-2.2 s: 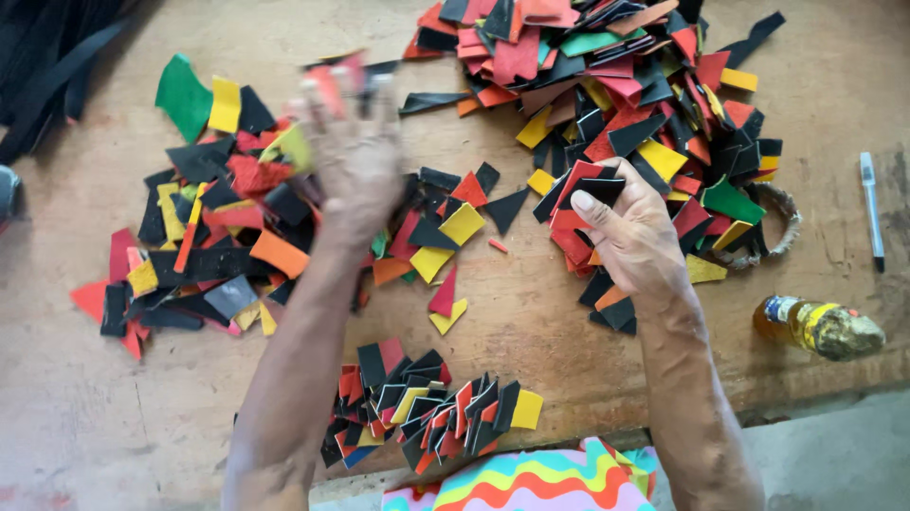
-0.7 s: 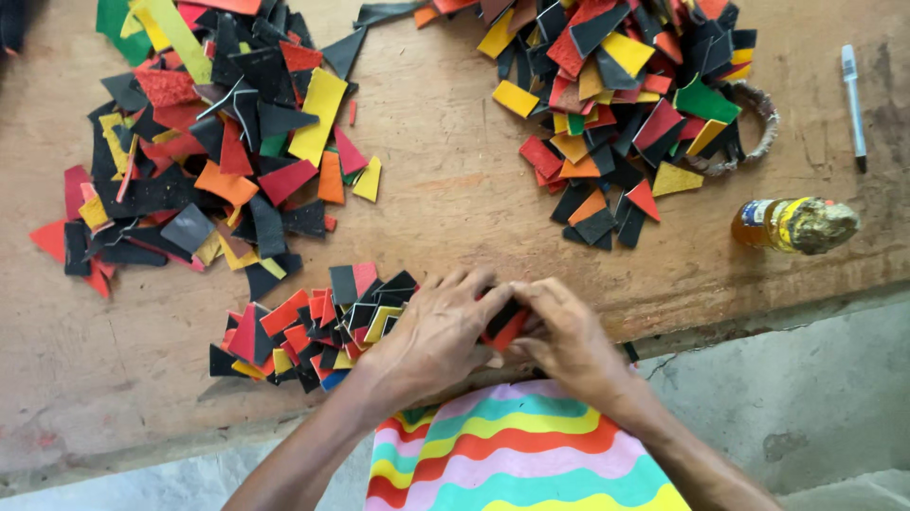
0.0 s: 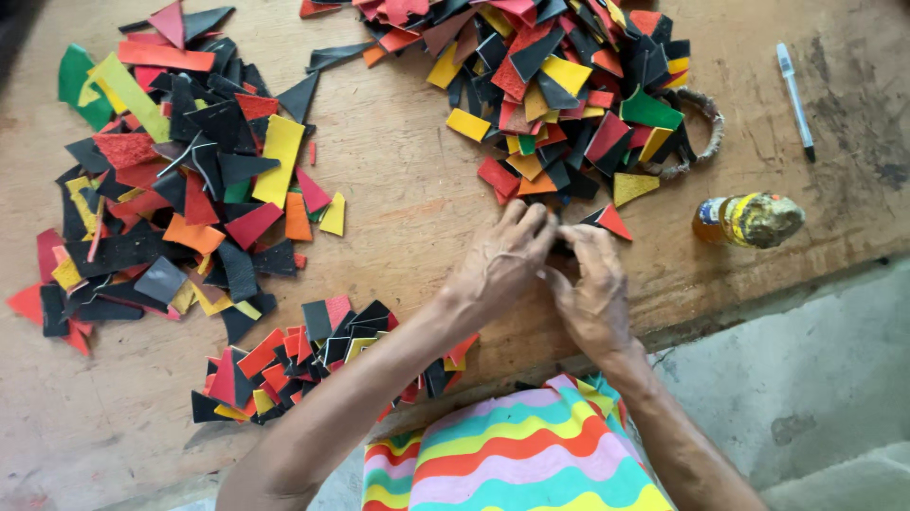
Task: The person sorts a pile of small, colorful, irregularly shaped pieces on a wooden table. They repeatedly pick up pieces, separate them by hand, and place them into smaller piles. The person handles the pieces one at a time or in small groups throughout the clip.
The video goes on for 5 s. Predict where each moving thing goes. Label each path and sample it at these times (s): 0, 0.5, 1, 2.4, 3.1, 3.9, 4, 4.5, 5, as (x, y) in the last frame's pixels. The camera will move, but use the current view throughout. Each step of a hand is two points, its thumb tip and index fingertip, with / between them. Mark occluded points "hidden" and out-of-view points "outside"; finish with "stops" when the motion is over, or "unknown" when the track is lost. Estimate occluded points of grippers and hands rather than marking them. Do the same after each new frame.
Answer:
orange and black pair of pieces: (520, 273) (502, 301) (473, 323) (477, 313) (477, 313) (477, 313) (477, 313) (477, 313) hidden
small stack of orange and black pieces: hidden hidden hidden (505, 244) (512, 248) (520, 247) (527, 250) (577, 232) (480, 307)
yellow rectangular piece: (468, 124) (468, 124) (468, 124) (468, 125) (472, 131) (419, 101) stops
small red triangular piece: (613, 223) (605, 225) (573, 222) (359, 164) stops
left hand: (525, 265)/(545, 218) (478, 291)/(451, 299) (466, 359)/(465, 342) (489, 187)/(471, 163) (489, 179)/(481, 159) (480, 192)/(476, 169) (490, 203)/(484, 177) (465, 242)/(477, 241) (442, 262)/(470, 224)
right hand: (540, 265)/(557, 226) (576, 253)/(597, 214) (551, 262)/(581, 215) (525, 241)/(538, 200) (505, 240)/(528, 219) (514, 267)/(539, 223) (518, 264)/(537, 224) (585, 223)/(593, 221) (492, 312)/(485, 277)

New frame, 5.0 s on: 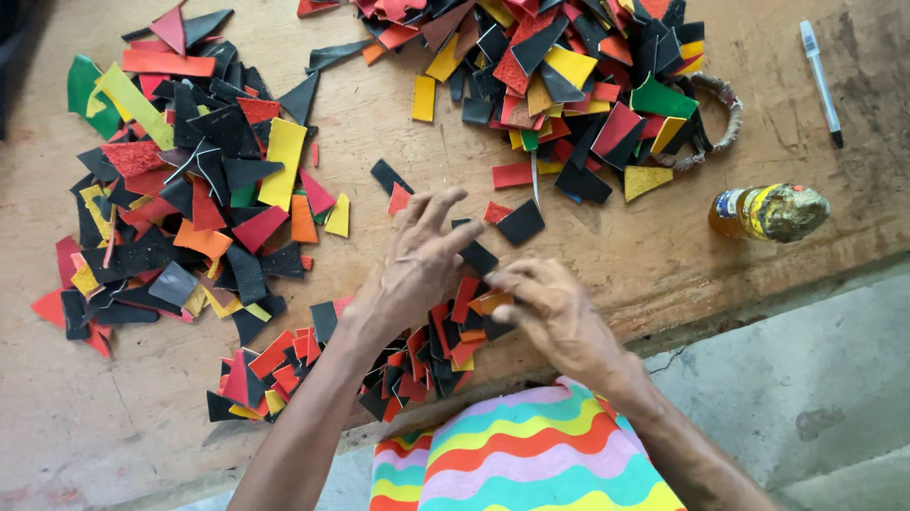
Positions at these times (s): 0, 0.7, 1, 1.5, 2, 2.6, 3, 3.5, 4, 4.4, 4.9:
mustard yellow trapezoid piece: (646, 180) (589, 193) (552, 231) stops
maroon and black piece: (617, 132) (617, 132) (612, 136) (582, 195) (623, 188) (608, 166) (601, 169) (503, 322) stops
long red-orange piece: hidden hidden hidden hidden hidden hidden hidden hidden hidden (442, 64) (379, 133)
tan yellow piece: hidden hidden hidden hidden hidden hidden hidden hidden hidden (522, 131) (502, 124)
small yellow and black piece: hidden hidden hidden hidden hidden hidden hidden hidden hidden (542, 148) (523, 169)
left hand: (451, 263)/(479, 225) (461, 241)/(498, 213) (451, 195)/(468, 175) (515, 185)/(553, 144) (548, 180)/(577, 146) (544, 179)/(548, 173) (521, 301)/(537, 289) (454, 261)/(481, 249) (531, 96)/(512, 41) (416, 106)/(424, 108) (483, 134)/(472, 88)
right hand: (502, 314)/(495, 279) (522, 235)/(514, 193) (618, 149)/(631, 105) (583, 206)/(596, 187) (626, 197)/(638, 182) (587, 178)/(609, 150) (581, 177)/(611, 137) (544, 266)/(551, 221) (540, 111)/(578, 53) (541, 164)/(558, 136) (526, 169)/(525, 157)

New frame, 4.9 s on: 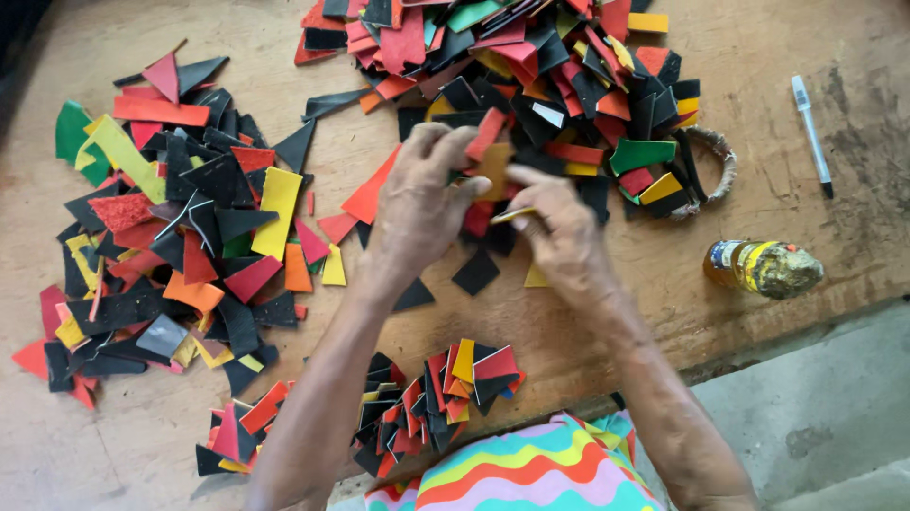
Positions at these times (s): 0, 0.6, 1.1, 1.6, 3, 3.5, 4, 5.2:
tan yellow piece: (492, 170) (290, 185) (297, 199) stops
small yellow and black piece: (513, 214) (540, 211) (528, 192) (497, 217) (499, 171) (491, 190) (499, 209) hidden
yellow piece with black backing: hidden (414, 180) (407, 175) (459, 196) (456, 161) (448, 191) (463, 222) hidden
left hand: (473, 180)/(462, 137) (290, 182)/(263, 158) (403, 196)/(413, 173) (448, 227)/(455, 201) (478, 198)/(486, 159) (454, 199)/(440, 185) (436, 262)/(445, 240) (453, 215)/(447, 197)
right hand: (516, 214)/(515, 203) (537, 214)/(538, 208) (530, 201)/(541, 191) (502, 215)/(498, 199) (494, 176)/(496, 158) (475, 213)/(482, 178) (475, 223)/(486, 199) (481, 241)/(480, 209)

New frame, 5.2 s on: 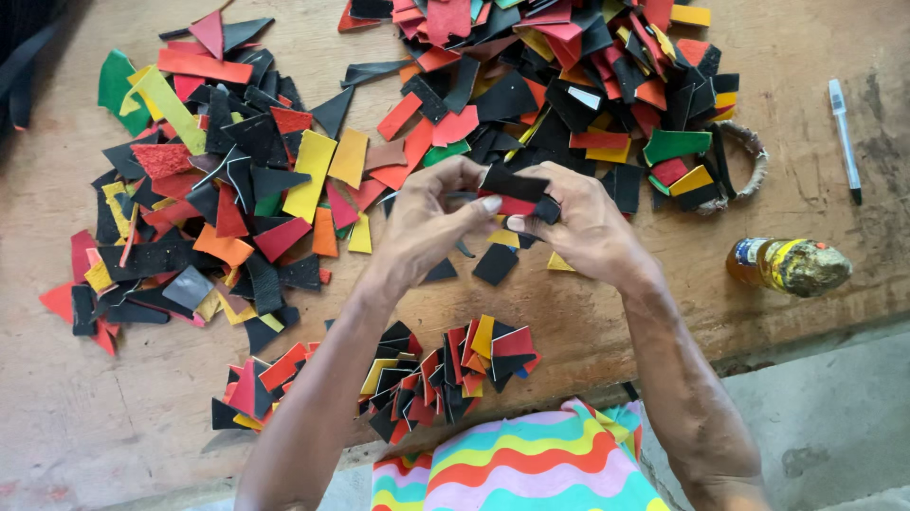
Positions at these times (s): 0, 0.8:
left hand: (485, 200)/(480, 182) (478, 221)/(480, 203)
right hand: (511, 227)/(512, 196) (487, 227)/(505, 182)

